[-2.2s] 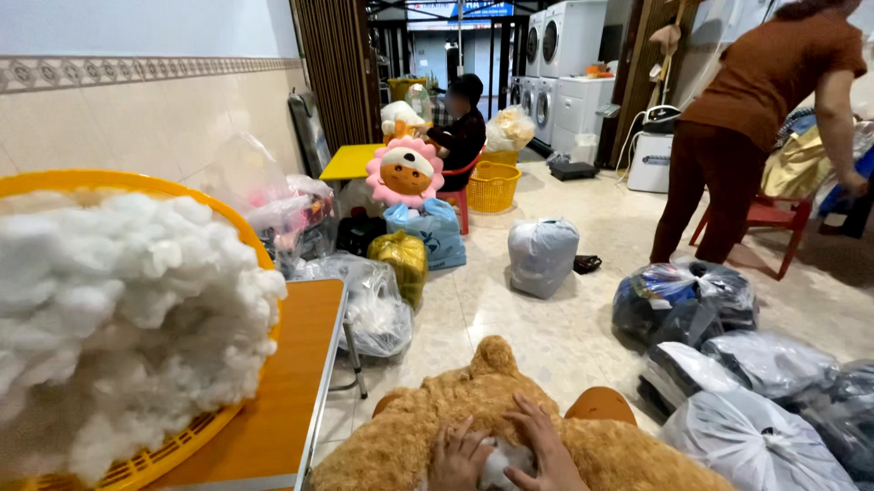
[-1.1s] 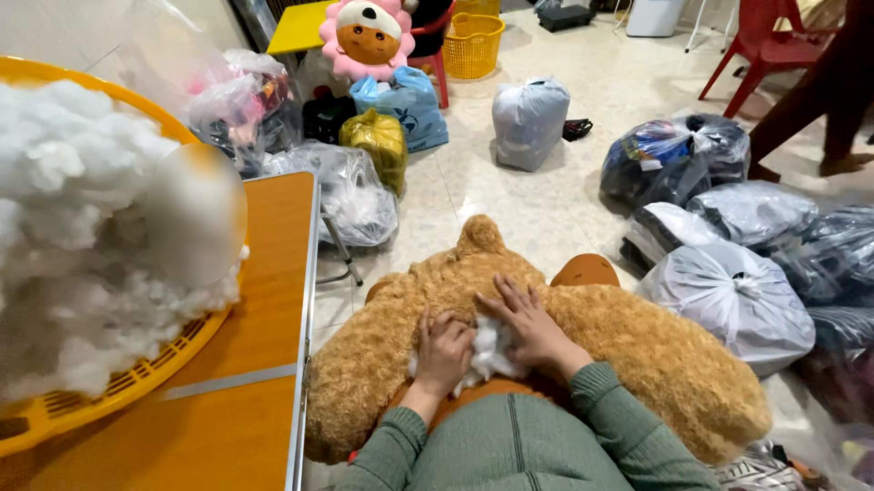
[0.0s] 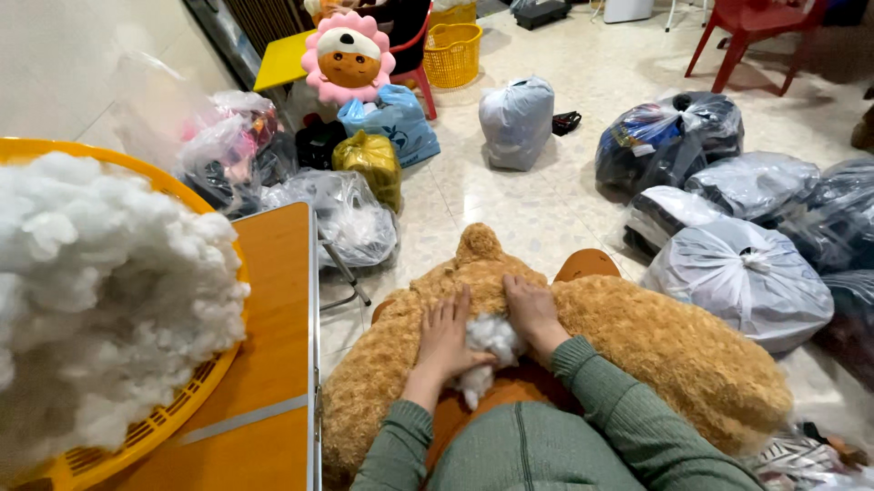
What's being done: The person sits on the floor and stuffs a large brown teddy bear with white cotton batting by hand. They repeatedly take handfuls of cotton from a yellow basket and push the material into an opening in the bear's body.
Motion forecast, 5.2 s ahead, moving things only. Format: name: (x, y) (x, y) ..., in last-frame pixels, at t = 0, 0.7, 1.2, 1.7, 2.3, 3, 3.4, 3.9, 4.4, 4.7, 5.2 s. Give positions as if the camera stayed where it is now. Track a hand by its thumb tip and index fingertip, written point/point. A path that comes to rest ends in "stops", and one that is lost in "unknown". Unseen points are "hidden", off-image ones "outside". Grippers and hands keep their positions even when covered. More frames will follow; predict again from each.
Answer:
white cotton wad: (490, 344) (481, 349) (487, 350) (484, 364) (486, 356) (484, 350) (491, 356) (494, 354) (492, 344) (489, 345) (481, 353)
left hand: (494, 363)/(465, 286) (481, 330)/(462, 285) (469, 307)/(467, 295) (502, 356)/(471, 296) (466, 314)/(463, 302) (501, 348)/(472, 280) (480, 310)/(489, 273) (474, 311)/(484, 280) (500, 370)/(484, 296) (493, 359)/(469, 298) (434, 388)/(447, 334)
right hand: (513, 303)/(509, 287) (503, 324)/(511, 290) (504, 329)/(507, 278) (509, 324)/(514, 298) (506, 329)/(503, 285) (510, 325)/(505, 282) (509, 333)/(506, 285) (508, 333)/(502, 287) (513, 324)/(508, 282) stops

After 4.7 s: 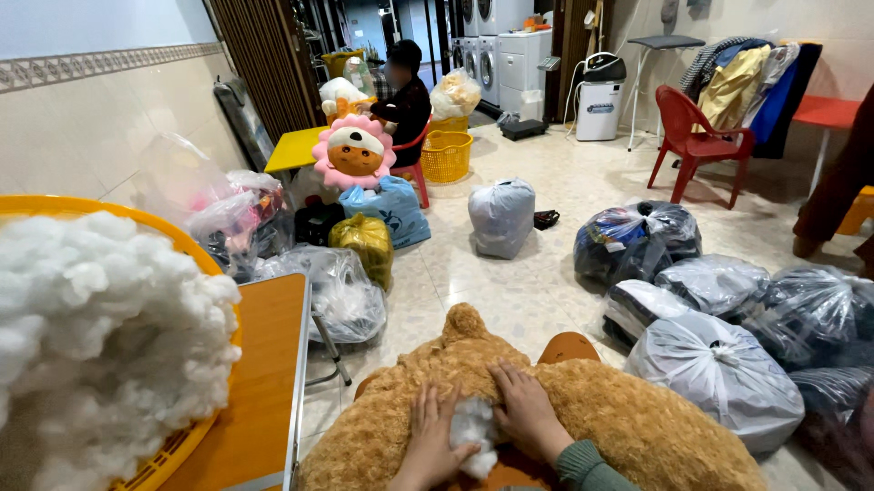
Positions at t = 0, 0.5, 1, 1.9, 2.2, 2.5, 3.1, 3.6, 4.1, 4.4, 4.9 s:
left hand: (478, 448)/(455, 380) (415, 479)/(432, 418) (462, 457)/(443, 393) (462, 416)/(450, 365) (456, 421)/(454, 366) (491, 442)/(461, 366) (457, 397)/(449, 369) (460, 415)/(457, 374) (488, 422)/(450, 363) (476, 398)/(443, 354) (453, 390)/(449, 376)
right hand: (497, 407)/(494, 363) (498, 411)/(495, 365) (499, 408)/(493, 364) (474, 427)/(480, 369) (477, 426)/(474, 364) (502, 398)/(492, 359) (490, 414)/(490, 360) (507, 421)/(494, 358) (507, 398)/(493, 358) (486, 429)/(493, 358) (480, 455)/(478, 365)

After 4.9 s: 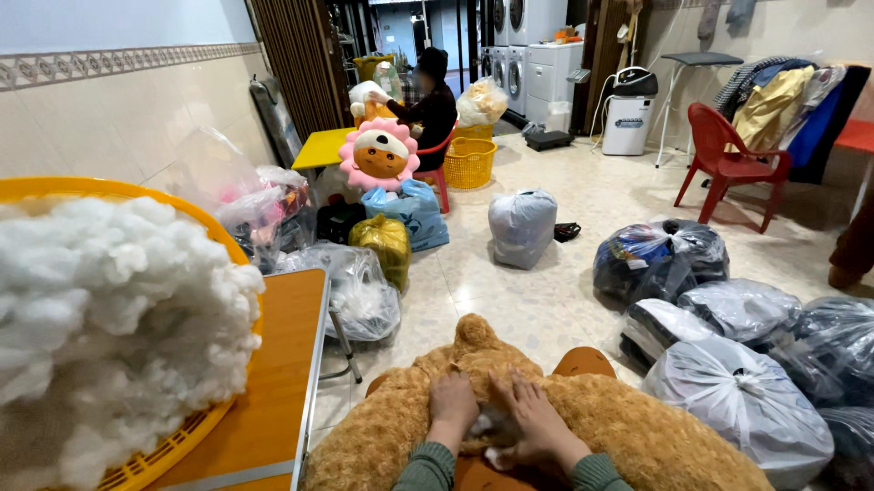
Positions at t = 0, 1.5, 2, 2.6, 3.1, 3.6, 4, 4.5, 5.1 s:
left hand: (466, 394)/(463, 380) (512, 434)/(481, 367) (472, 404)/(478, 361) (508, 434)/(476, 361) (489, 385)/(493, 365) (483, 401)/(495, 360) (477, 450)/(489, 371) (479, 380)/(481, 375) (482, 427)/(467, 358)
right hand: (491, 461)/(493, 371) (498, 435)/(496, 369) (496, 437)/(495, 368) (532, 409)/(521, 366) (514, 418)/(522, 365) (513, 413)/(512, 364) (534, 406)/(514, 366) (503, 420)/(519, 370) (514, 390)/(516, 387)

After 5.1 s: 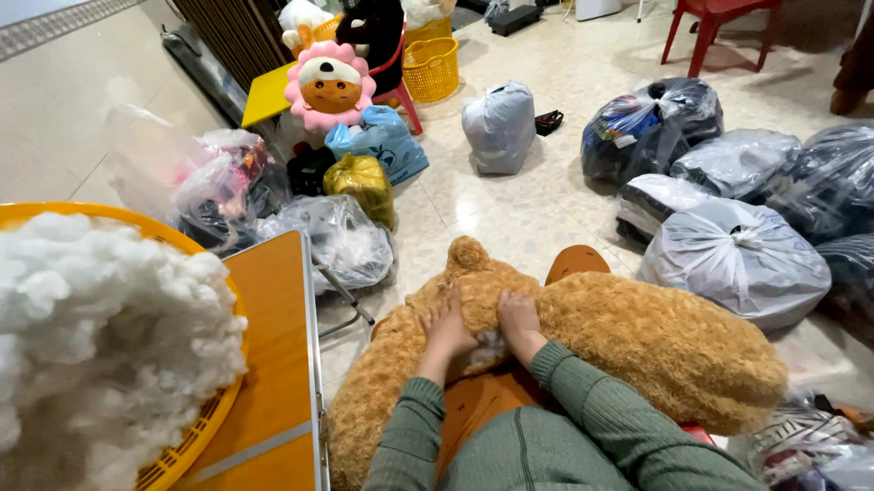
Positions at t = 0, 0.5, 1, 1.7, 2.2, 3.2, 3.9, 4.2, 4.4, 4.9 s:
left hand: (479, 342)/(452, 281) (475, 335)/(462, 289) (481, 338)/(455, 290) stops
right hand: (508, 300)/(509, 296) (488, 345)/(486, 277) (507, 323)/(493, 281) (500, 340)/(491, 283) stops

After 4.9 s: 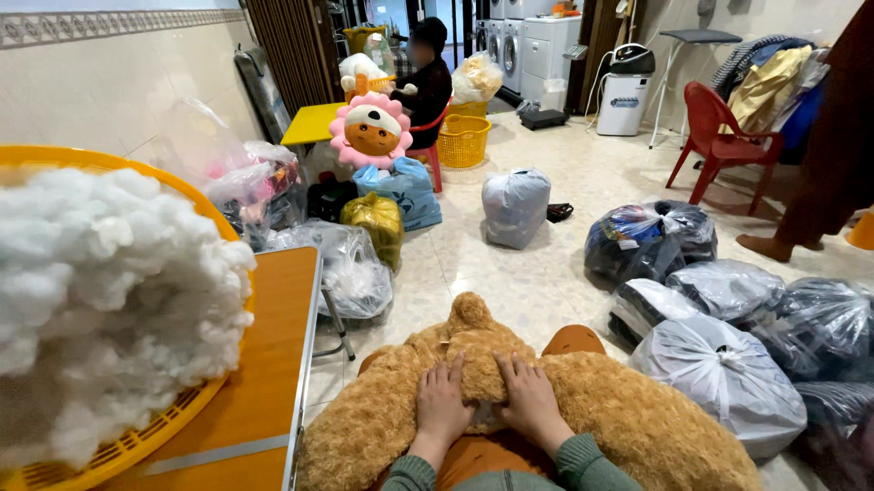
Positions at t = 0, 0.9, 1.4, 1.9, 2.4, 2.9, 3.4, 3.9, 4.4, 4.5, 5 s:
left hand: (476, 404)/(457, 351) (473, 405)/(456, 351) (472, 413)/(458, 358) (448, 383)/(450, 366) (448, 402)/(447, 364) (450, 397)/(452, 357) (447, 383)/(449, 350) (464, 386)/(469, 364) (461, 390)/(461, 359) (478, 408)/(463, 353) (467, 398)/(475, 350)
right hand: (495, 408)/(498, 349) (496, 408)/(498, 349) (496, 410)/(496, 351) (497, 410)/(496, 353) (497, 416)/(494, 357) (499, 413)/(496, 355) (491, 405)/(496, 356) (503, 374)/(502, 372) (492, 398)/(496, 361) (491, 403)/(495, 358) (485, 430)/(484, 352)

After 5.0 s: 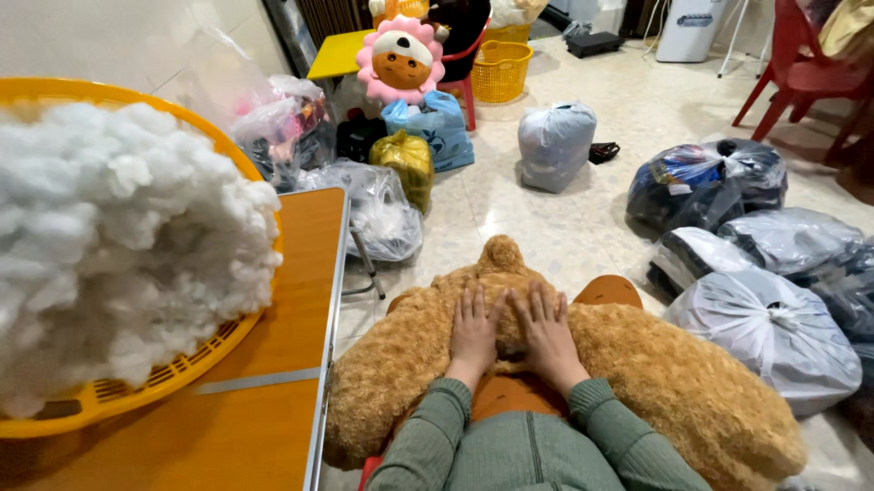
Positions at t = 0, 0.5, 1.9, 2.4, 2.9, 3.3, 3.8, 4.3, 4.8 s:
large brown teddy bear: (509, 327) (505, 322) (494, 329) (495, 318) (487, 315) stops
white cotton handful: hidden hidden outside outside outside outside (182, 410) stops
white cotton handful: hidden hidden hidden hidden hidden hidden (12, 253) (12, 253) (38, 278)
left hand: (490, 333)/(502, 287) (505, 333)/(498, 291) (501, 329)/(496, 298) (490, 321)/(485, 285) (141, 264)/outside (55, 320)/outside (225, 383)/(179, 396) (123, 264)/outside (94, 280)/(44, 247)
right hand: (508, 363)/(511, 290) (505, 338)/(512, 288) (507, 340)/(507, 298) (508, 331)/(512, 292) stops

